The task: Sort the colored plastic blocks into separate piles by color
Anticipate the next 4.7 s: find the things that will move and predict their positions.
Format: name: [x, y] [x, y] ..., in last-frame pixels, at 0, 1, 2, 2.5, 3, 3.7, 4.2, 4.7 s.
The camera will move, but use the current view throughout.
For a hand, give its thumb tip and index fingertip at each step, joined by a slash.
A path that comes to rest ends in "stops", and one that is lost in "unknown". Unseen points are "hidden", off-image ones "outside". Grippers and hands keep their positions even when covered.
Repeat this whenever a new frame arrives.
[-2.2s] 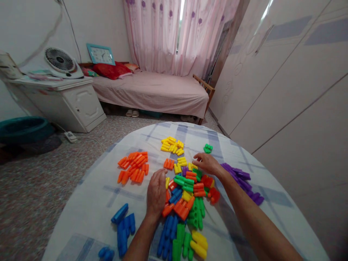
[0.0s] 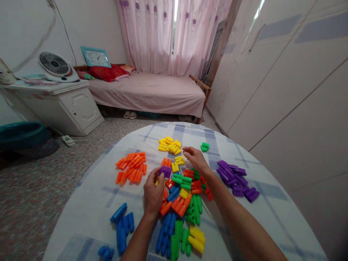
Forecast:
purple plastic block: [166, 171] [248, 184] hidden hidden hidden hidden hidden hidden
orange plastic block: [167, 162] [167, 162] [168, 162] [148, 159] [144, 168] hidden hidden hidden
orange plastic block: [169, 184] [169, 184] [169, 184] [169, 184] [169, 184] [162, 195] [133, 166] hidden
orange plastic block: [165, 194] [165, 194] [165, 194] [165, 194] [165, 194] [165, 194] [165, 194] [158, 209]
left hand: [163, 174]/[162, 168] [163, 173]/[166, 171] [169, 167]/[171, 157] [152, 165]/[156, 155] [149, 172]/[151, 161] [164, 198]/[164, 180] [133, 168]/[135, 160] [159, 226]/[165, 209]
right hand: [183, 153]/[181, 151] [243, 180]/[241, 173] [216, 185]/[211, 177] [216, 186]/[210, 178] stops

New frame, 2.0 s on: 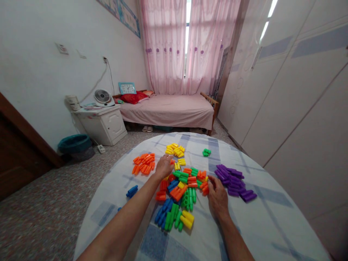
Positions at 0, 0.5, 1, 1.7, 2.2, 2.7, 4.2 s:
orange plastic block: [172, 162] [156, 158] [153, 164] hidden hidden hidden hidden
orange plastic block: [164, 186] [164, 186] [164, 186] [164, 185] [144, 161] hidden hidden
left hand: [172, 165]/[174, 158] [158, 161]/[162, 155] [155, 166]/[158, 159] [165, 188]/[167, 175] [145, 163]/[147, 158] [159, 205]/[165, 195] [168, 181]/[172, 173]

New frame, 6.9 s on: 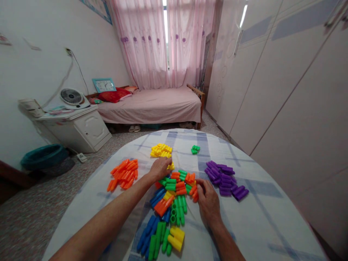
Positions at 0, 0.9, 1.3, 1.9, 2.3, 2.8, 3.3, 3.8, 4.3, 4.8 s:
yellow plastic block: [171, 166] [165, 148] hidden hidden hidden hidden hidden hidden hidden hidden
yellow plastic block: [176, 238] [176, 238] [176, 238] [176, 238] [176, 238] [176, 238] [182, 227] [170, 190] [157, 151] [144, 150]
left hand: [169, 169]/[170, 165] [166, 149]/[165, 147] [173, 177]/[175, 173] [168, 178]/[171, 175] [172, 179]/[175, 174] [169, 249]/[156, 209] [184, 238]/[185, 220] [171, 202]/[169, 189] [159, 154]/[158, 147] [160, 177]/[162, 172]

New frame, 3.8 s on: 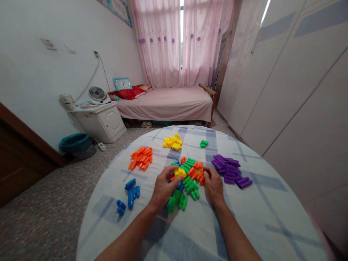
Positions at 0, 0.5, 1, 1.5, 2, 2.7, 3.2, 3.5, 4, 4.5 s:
yellow plastic block: [180, 173] [169, 143] [157, 142] stops
yellow plastic block: hidden hidden hidden hidden [200, 174] [202, 173] [185, 146] [183, 150] stops
left hand: [181, 179]/[180, 170] [171, 144]/[171, 138] [173, 162]/[173, 158] [165, 166]/[169, 167] stops
right hand: [206, 173]/[202, 169] [206, 172]/[202, 170] [206, 172]/[202, 169] [203, 172]/[200, 172] [199, 175]/[201, 166] [204, 172]/[203, 168] [186, 144]/[186, 142] [196, 154]/[194, 152] [197, 172]/[197, 166] [201, 171]/[199, 165]

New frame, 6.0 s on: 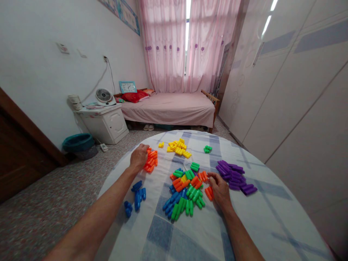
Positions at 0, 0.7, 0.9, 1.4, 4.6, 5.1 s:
orange plastic block: [203, 177] [208, 178] [191, 169] [156, 150] hidden hidden
orange plastic block: [196, 183] [196, 183] [196, 183] [196, 183] [141, 161] hidden
left hand: [147, 152]/[151, 149] [206, 179]/[206, 177] [211, 178]/[210, 178] [159, 153]/[158, 148] [143, 161]/[143, 160] [163, 170]/[165, 167]
right hand: [211, 177]/[207, 175] [215, 173]/[210, 172] [218, 173]/[214, 170] [216, 173]/[212, 171] [210, 177]/[209, 173] [211, 178]/[209, 173]

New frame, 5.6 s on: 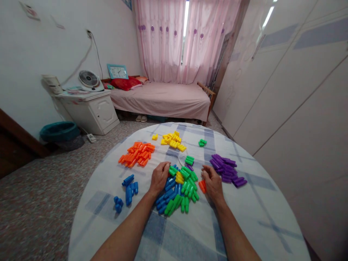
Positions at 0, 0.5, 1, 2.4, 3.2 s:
yellow plastic block: [179, 178] [177, 176] [183, 152] [172, 144] [172, 144]
green plastic block: [189, 160] [189, 160] [189, 160] [199, 145] [196, 143]
left hand: [168, 164]/[172, 163] [166, 162]/[171, 163] [165, 161]/[170, 162] [163, 160]/[168, 160] [161, 159]/[165, 158]

